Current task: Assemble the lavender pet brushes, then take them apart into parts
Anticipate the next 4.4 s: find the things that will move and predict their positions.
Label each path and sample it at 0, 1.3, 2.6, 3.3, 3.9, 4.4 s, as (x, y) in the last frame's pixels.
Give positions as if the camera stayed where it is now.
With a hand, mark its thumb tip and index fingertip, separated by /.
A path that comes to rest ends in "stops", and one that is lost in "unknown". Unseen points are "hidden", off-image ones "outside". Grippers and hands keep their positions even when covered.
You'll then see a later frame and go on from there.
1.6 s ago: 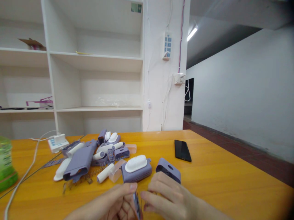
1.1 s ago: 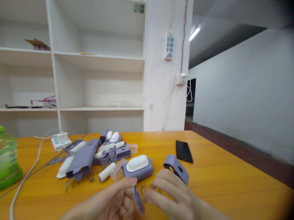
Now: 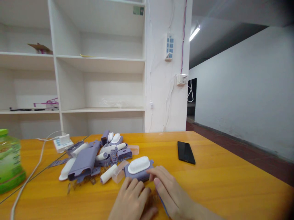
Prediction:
lavender perforated brush housing: (139, 173) (139, 173) (139, 173) (139, 172) (141, 168) (158, 180)
white oval bristle brush: (139, 164) (139, 164) (139, 164) (140, 162) (141, 158) (156, 166)
lavender end cap: (163, 202) (158, 210) (126, 163) (109, 162) stops
left hand: (154, 207)/(149, 196) (151, 205)/(149, 214) (128, 169)/(128, 154) (127, 175)/(137, 160) (130, 179)/(135, 164) (142, 201)/(150, 178)
right hand: (156, 182)/(146, 177) outside/(139, 190) (154, 179)/(150, 172) (152, 196)/(138, 178) (157, 177)/(146, 166) (153, 181)/(156, 152)

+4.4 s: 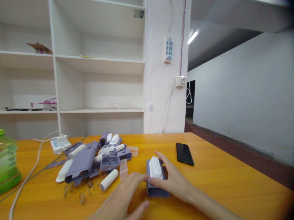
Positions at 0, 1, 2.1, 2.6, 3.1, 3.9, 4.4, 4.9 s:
lavender perforated brush housing: (157, 182) (149, 198) (146, 198) (149, 186) (151, 188) (153, 173) (157, 166) (155, 175)
white oval bristle brush: (156, 168) (148, 191) (145, 183) (139, 179) (137, 184) (145, 185) (149, 203) (145, 193)
left hand: (141, 204)/(149, 180) outside/(147, 173) (145, 207)/(142, 163) (147, 187)/(138, 158) (143, 186)/(145, 167) (147, 196)/(139, 163) (146, 203)/(142, 170) (145, 197)/(143, 192)
right hand: (152, 183)/(156, 154) outside/(148, 167) outside/(145, 162) (145, 203)/(139, 178) (151, 207)/(142, 175) (156, 189)/(151, 162) (159, 173)/(155, 158) (160, 165)/(159, 162)

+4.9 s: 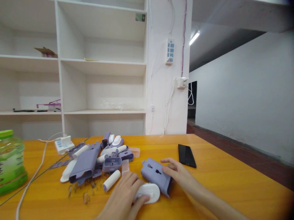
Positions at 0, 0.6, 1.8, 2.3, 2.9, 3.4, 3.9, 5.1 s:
lavender perforated brush housing: (157, 176) (158, 175) (144, 165) stops
white oval bristle brush: (147, 194) (141, 173) (126, 171) (126, 168) stops
left hand: (147, 197)/(145, 193) (138, 187)/(150, 179) (138, 191)/(151, 181) (130, 180)/(140, 167) stops
right hand: (162, 166)/(161, 164) (161, 166)/(165, 177) (189, 146)/(187, 150) (191, 151)/(192, 148) (191, 151)/(194, 149) (186, 157)/(195, 156) stops

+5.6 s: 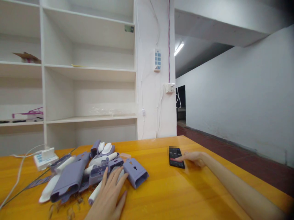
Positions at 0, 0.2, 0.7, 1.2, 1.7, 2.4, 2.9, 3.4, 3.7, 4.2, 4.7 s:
lavender perforated brush housing: (136, 172) (136, 172) (136, 172) (136, 172) (136, 172) (136, 172) (136, 172) (133, 173) (135, 172) (140, 172) (144, 176)
white oval bristle brush: (118, 175) (118, 175) (118, 175) (118, 175) (118, 184) (124, 182) (126, 187) (128, 191) (127, 191) (125, 190) (125, 188)
left hand: (120, 189)/(130, 174) (120, 189)/(130, 174) (121, 189)/(129, 175) (119, 188)/(129, 173) (114, 192)/(129, 173) (124, 185)/(129, 177) (127, 193)/(133, 184) (122, 193)/(137, 183) (128, 195)/(135, 186) (127, 198)/(134, 185) (125, 193)/(131, 180)
right hand: (176, 159)/(178, 159) (172, 159)/(176, 162) (175, 155)/(177, 154) (177, 153)/(177, 152) (178, 152)/(179, 150) (179, 152)/(179, 150) (167, 149)/(164, 150) (144, 185)/(134, 175) (147, 175)/(139, 167) (155, 170)/(146, 165) (157, 168)/(148, 169)

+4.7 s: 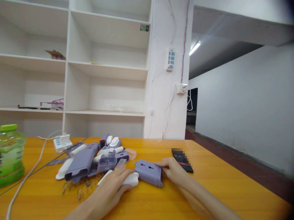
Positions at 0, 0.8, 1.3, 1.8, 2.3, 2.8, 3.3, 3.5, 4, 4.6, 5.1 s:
white oval bristle brush: (130, 180) (132, 186) (133, 189) (132, 191) (133, 187) (134, 199) (135, 193) (135, 192) (134, 192) (135, 188) (135, 189)
left hand: (129, 185)/(136, 174) (133, 192)/(138, 182) (135, 190)/(140, 183) (135, 208)/(141, 185) (134, 191)/(140, 180) (135, 197)/(139, 188) (138, 204)/(146, 188) (139, 201)/(146, 188) (136, 208)/(146, 183) (137, 197)/(147, 186) (135, 191)/(144, 199)

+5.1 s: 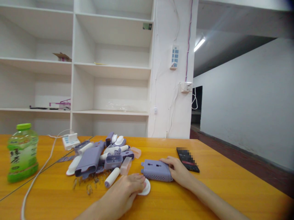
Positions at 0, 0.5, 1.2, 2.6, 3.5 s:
small white lint roller: (112, 177) (112, 177) (112, 177) (115, 175) (139, 191)
left hand: (142, 188)/(151, 196) (141, 196)/(151, 182) (117, 158)/(109, 168) (115, 180)/(121, 170) (143, 195)/(140, 180)
right hand: (166, 166)/(157, 165) (166, 166)/(157, 164) (167, 165)/(158, 164) (160, 180)/(158, 155) (168, 178)/(151, 170)

